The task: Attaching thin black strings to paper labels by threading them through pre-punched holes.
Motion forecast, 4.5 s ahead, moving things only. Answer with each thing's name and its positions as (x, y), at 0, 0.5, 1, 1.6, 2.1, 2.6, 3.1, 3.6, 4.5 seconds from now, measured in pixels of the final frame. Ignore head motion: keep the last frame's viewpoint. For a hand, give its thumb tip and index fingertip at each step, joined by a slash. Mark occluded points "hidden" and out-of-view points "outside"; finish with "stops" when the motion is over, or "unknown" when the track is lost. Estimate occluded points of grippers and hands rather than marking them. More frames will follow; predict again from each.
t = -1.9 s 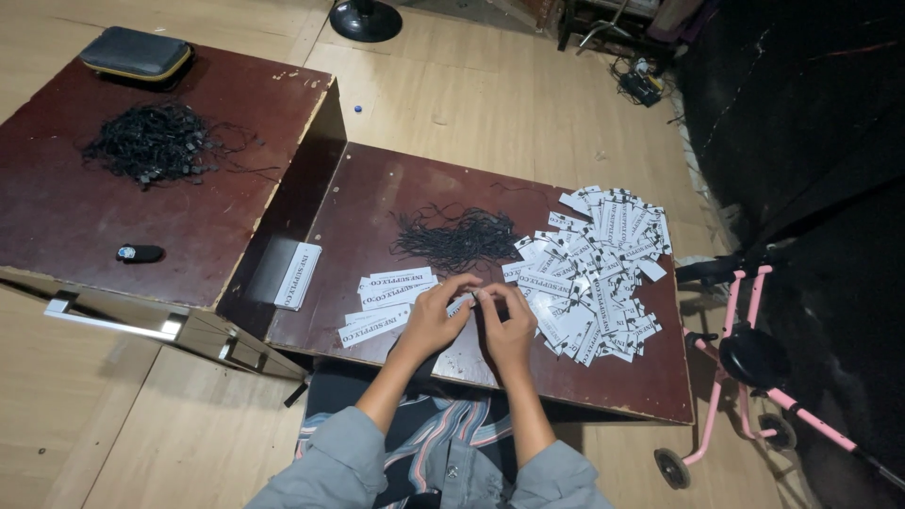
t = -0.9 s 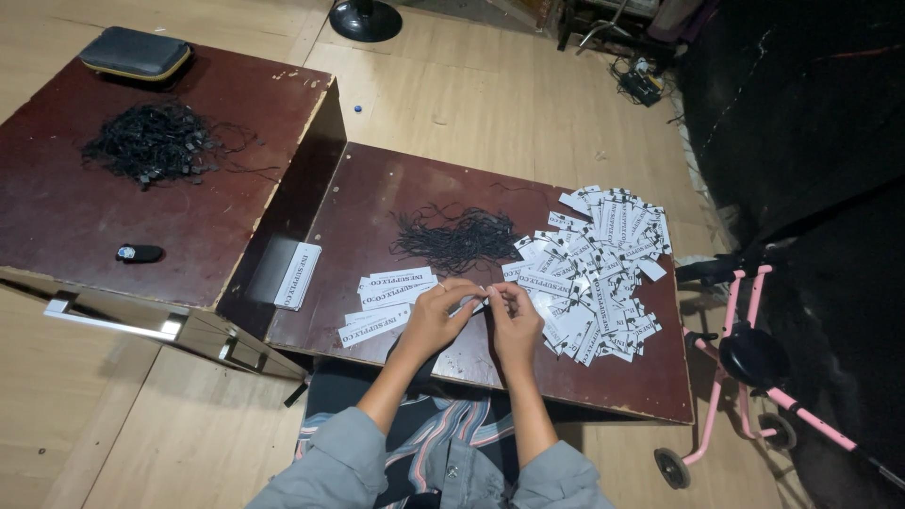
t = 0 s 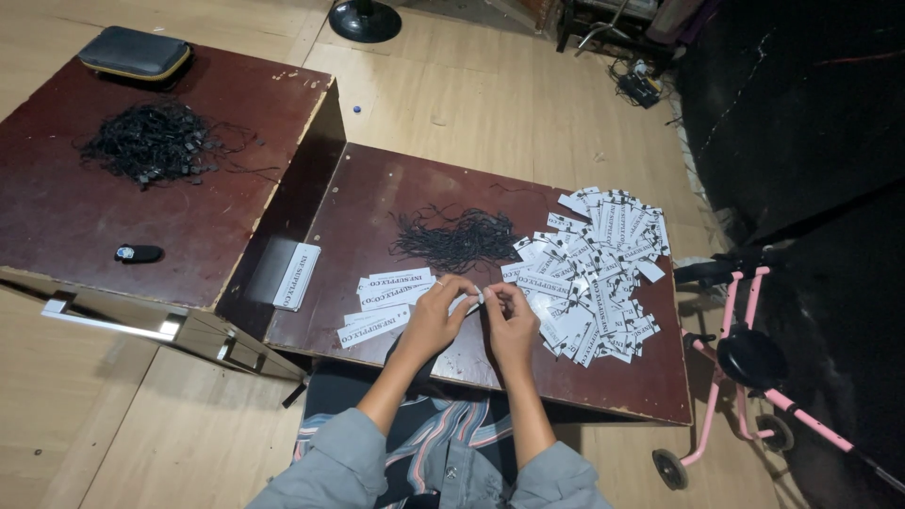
white printed paper label: (462, 303) (459, 297) (457, 295) (462, 295) (473, 293) (469, 286) (507, 268) (539, 268) (561, 275)
thin black string: (482, 293) (476, 288) (472, 288) (474, 284) (483, 276) (471, 262) (521, 245) hidden hidden
left hand: (476, 298)/(478, 292) (465, 289)/(463, 286) (462, 285)/(461, 281) (469, 289)/(466, 286) (473, 295)/(470, 290) (467, 288)/(462, 289) (474, 295)/(471, 301) (473, 297)/(471, 301) (470, 283)/(469, 288)
right hand: (488, 290)/(490, 289) (483, 291)/(484, 292) (476, 292)/(476, 293) (470, 296)/(472, 297) (490, 290)/(484, 293) (472, 299)/(472, 301) (510, 288)/(508, 282) (530, 289)/(532, 283) (545, 286)/(532, 283)

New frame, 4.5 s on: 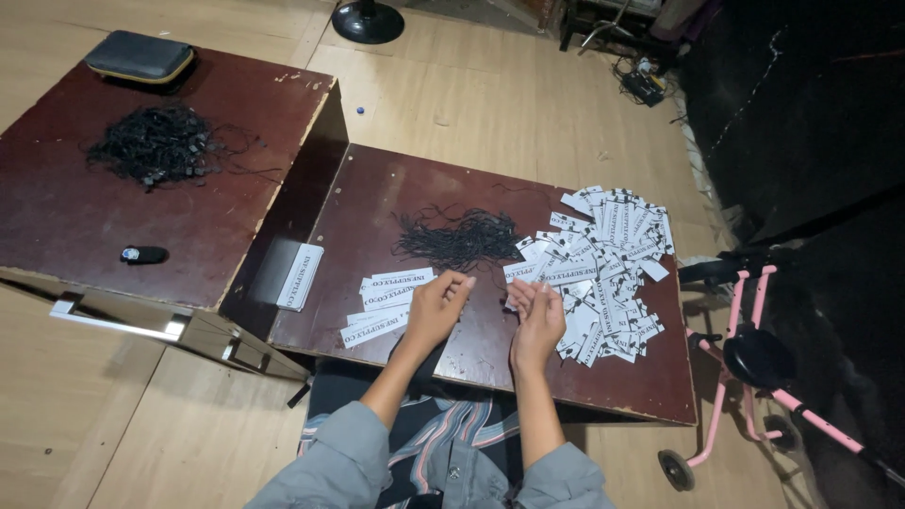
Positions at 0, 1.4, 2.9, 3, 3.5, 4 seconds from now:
white printed paper label: (402, 277) (407, 277) (443, 279) (443, 281) (446, 281) (441, 254)
left hand: (471, 283)/(470, 288) (417, 300)/(411, 270) (457, 286)/(452, 260) (456, 287)/(452, 260) (456, 285)/(454, 265) (461, 241)/(455, 242)
right hand: (546, 285)/(534, 283) (473, 292)/(476, 299) (478, 293)/(475, 285) (478, 295)/(474, 283) (473, 299)/(468, 285) (483, 265)/(478, 257)

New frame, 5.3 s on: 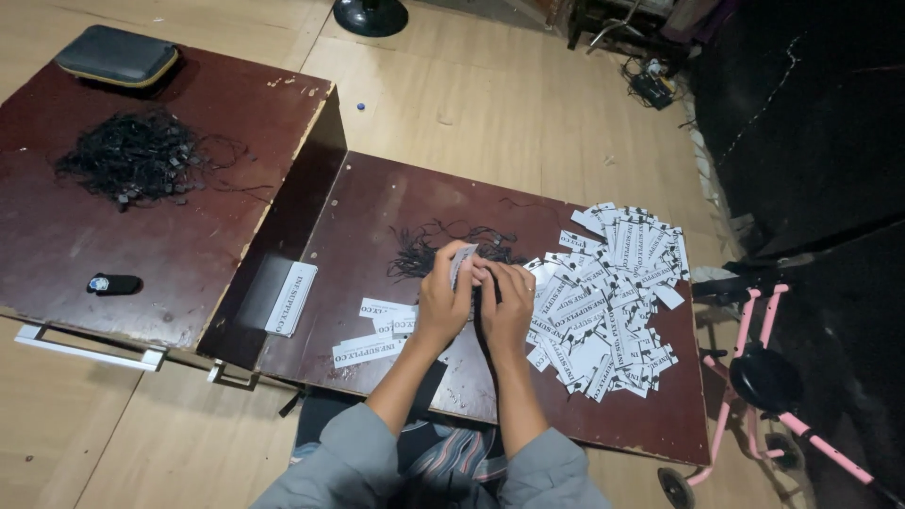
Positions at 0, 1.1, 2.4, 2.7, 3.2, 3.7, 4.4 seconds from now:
white printed paper label: (458, 264) (461, 285) (449, 278) (434, 269) (454, 278) (459, 285) (472, 291)
thin black string: (478, 270) (474, 283) (496, 287) (490, 283) (486, 282) (473, 282) (484, 284)
left hand: (467, 260)/(473, 247) (471, 285)/(471, 269) (455, 276)/(457, 258) (440, 269)/(440, 253) (470, 277)/(466, 260) (471, 282)/(470, 264) (478, 286)/(480, 281)
right hand: (486, 274)/(487, 264) (481, 289)/(479, 281) (563, 296)/(548, 284) (566, 300)/(555, 284) (508, 288)/(501, 278) (477, 290)/(476, 284) (493, 287)/(494, 286)

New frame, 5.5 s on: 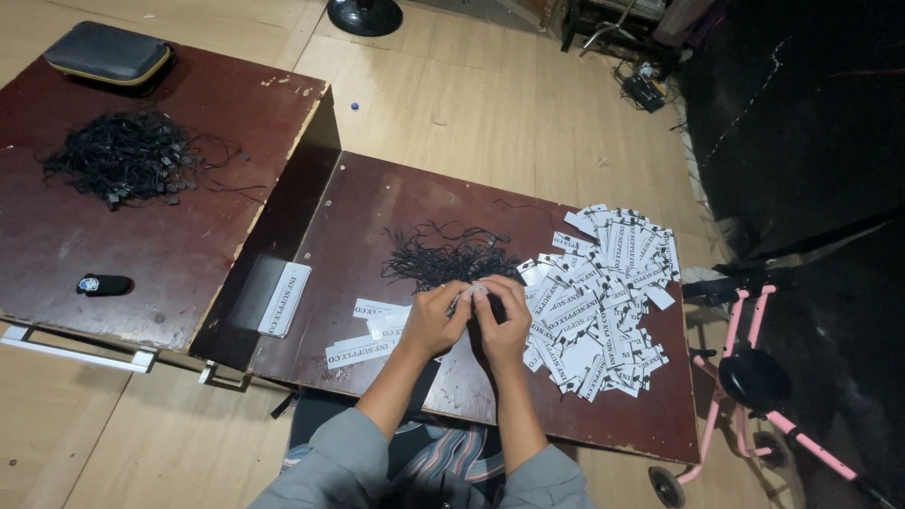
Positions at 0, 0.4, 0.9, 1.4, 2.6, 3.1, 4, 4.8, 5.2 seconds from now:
left hand: (471, 293)/(479, 297) (470, 287)/(476, 286) (461, 281)/(467, 282) (460, 278)/(467, 278) (469, 286)/(483, 281) (471, 289)/(486, 285) (464, 279)/(463, 266) (471, 291)/(484, 283) (472, 293)/(488, 289)
right hand: (478, 288)/(476, 282) (498, 282)/(495, 282) (520, 285)/(512, 283) (478, 285)/(479, 276) (486, 290)/(482, 292) (500, 286)/(493, 286) (476, 286)/(476, 285) (495, 291)/(492, 296) (500, 289)/(497, 294)

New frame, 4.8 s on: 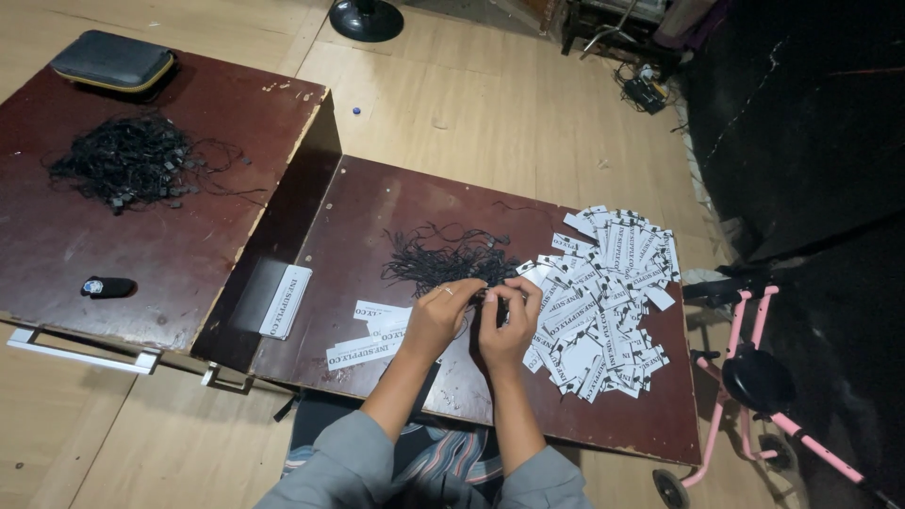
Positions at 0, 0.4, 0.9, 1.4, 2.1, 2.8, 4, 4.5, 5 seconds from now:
white printed paper label: hidden hidden (462, 290) (458, 290) (461, 285) hidden (469, 290) (469, 316) (461, 309)
right hand: (494, 292)/(491, 297) (498, 290)/(496, 295) (492, 282)/(489, 281) (486, 284)/(481, 281) (473, 292)/(476, 294) (486, 286)/(486, 290) (494, 288)/(497, 287) (489, 285)/(493, 283) (479, 286)/(481, 286)

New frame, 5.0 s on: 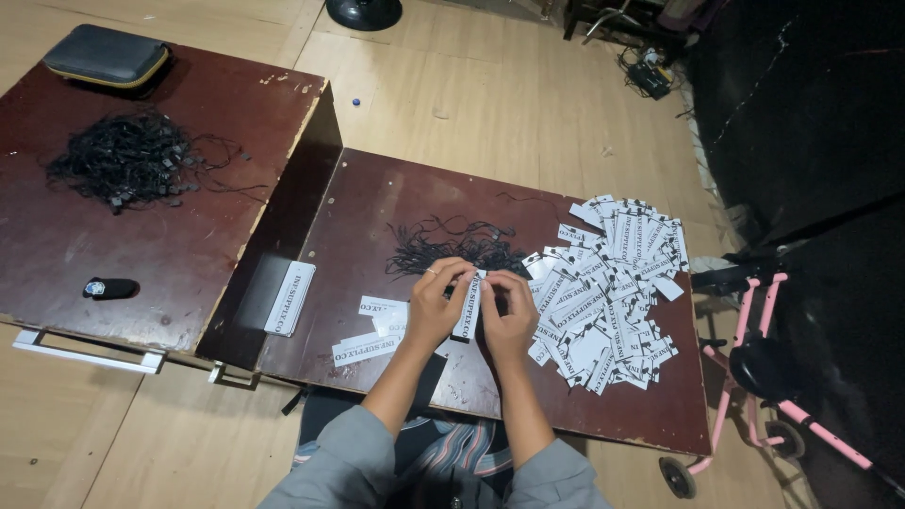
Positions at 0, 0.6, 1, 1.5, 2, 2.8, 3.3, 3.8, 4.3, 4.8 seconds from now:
white printed paper label: (468, 304) (468, 303) (466, 301) (466, 293) (505, 271) (572, 268) stops
thin black string: (479, 276) (479, 276) (477, 274) (469, 266) (517, 247) hidden hidden hidden hidden hidden
left hand: (471, 273)/(475, 268) (471, 271)/(473, 267) (470, 269)/(472, 267) (459, 264)/(463, 256) (451, 261)/(457, 254) (450, 263)/(459, 257) (451, 263)/(460, 256) (461, 267)/(467, 258) (481, 276)/(480, 278) (456, 264)/(459, 276)
right hand: (486, 280)/(488, 280) (476, 288)/(482, 289) (472, 288)/(480, 289) (471, 287)/(481, 284) (506, 280)/(511, 279) (551, 283)/(563, 276) (499, 276)/(501, 272) (489, 277)/(489, 268) (499, 275)/(497, 270) (540, 281)/(543, 275)

